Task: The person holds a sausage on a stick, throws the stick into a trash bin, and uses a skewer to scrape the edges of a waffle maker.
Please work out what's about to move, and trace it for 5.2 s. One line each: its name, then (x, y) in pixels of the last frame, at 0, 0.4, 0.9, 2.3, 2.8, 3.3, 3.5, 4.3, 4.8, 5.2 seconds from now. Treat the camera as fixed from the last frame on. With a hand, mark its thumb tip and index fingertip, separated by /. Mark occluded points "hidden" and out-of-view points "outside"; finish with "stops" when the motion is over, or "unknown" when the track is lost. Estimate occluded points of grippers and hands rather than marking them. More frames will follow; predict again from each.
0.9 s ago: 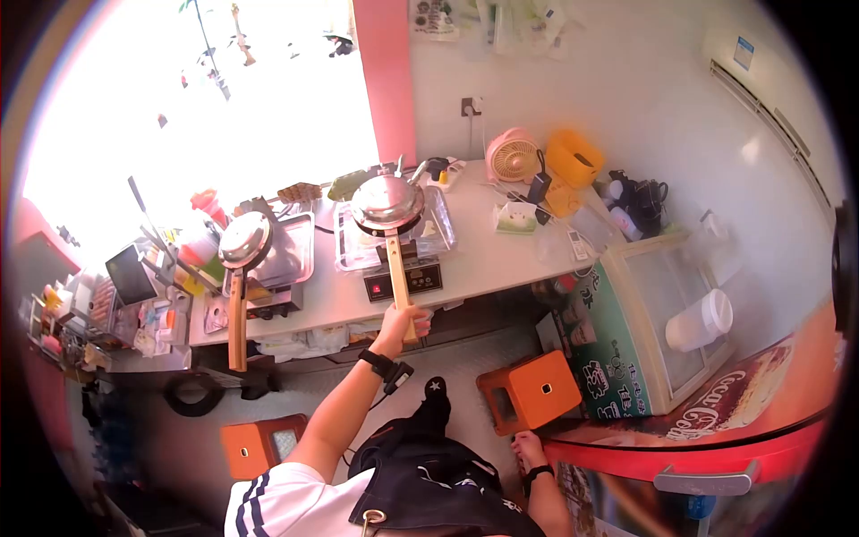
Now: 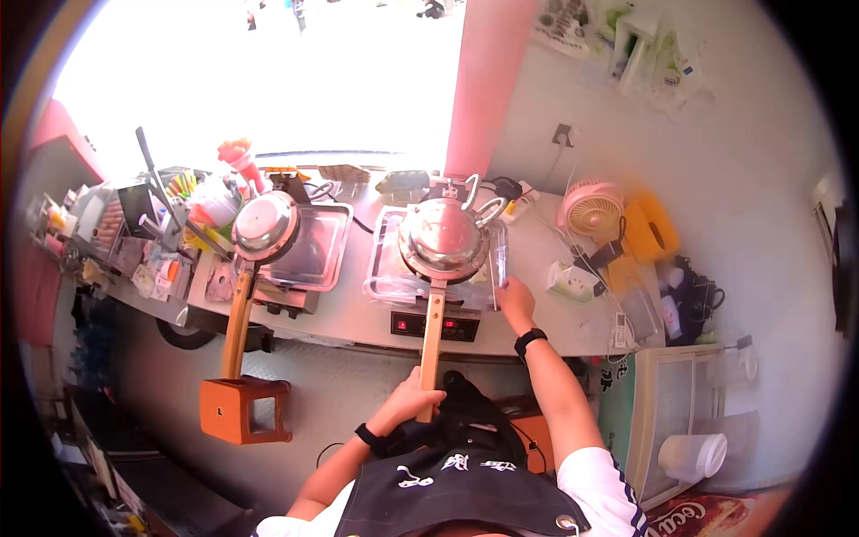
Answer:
thin bamboo skewer: hidden hidden (499, 264) (511, 256) (507, 253) (510, 256) (508, 255) (506, 234) (512, 243) (517, 228)
left hand: (443, 391)/(432, 377) (436, 387)/(416, 356) stops
right hand: (499, 285)/(505, 286) (487, 283)/(493, 285) (490, 283)/(497, 286) (494, 243)/(504, 244) (492, 240)/(503, 243) (497, 244)/(508, 245) (496, 243)/(507, 245) (490, 221)/(498, 224) (498, 231)/(507, 234) (506, 219)/(511, 222)

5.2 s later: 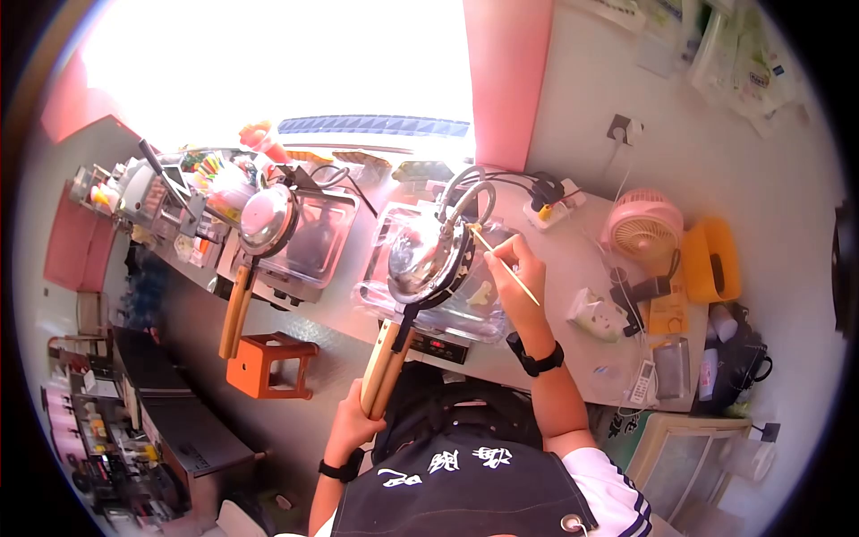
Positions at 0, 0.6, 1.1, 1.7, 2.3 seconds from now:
thin bamboo skewer: (505, 266) (510, 237) (509, 225) (502, 222) (503, 217)
right hand: (491, 252)/(498, 257) (510, 230)/(502, 234) (513, 215)/(504, 222) (500, 211)/(494, 219) (499, 210)/(500, 212)

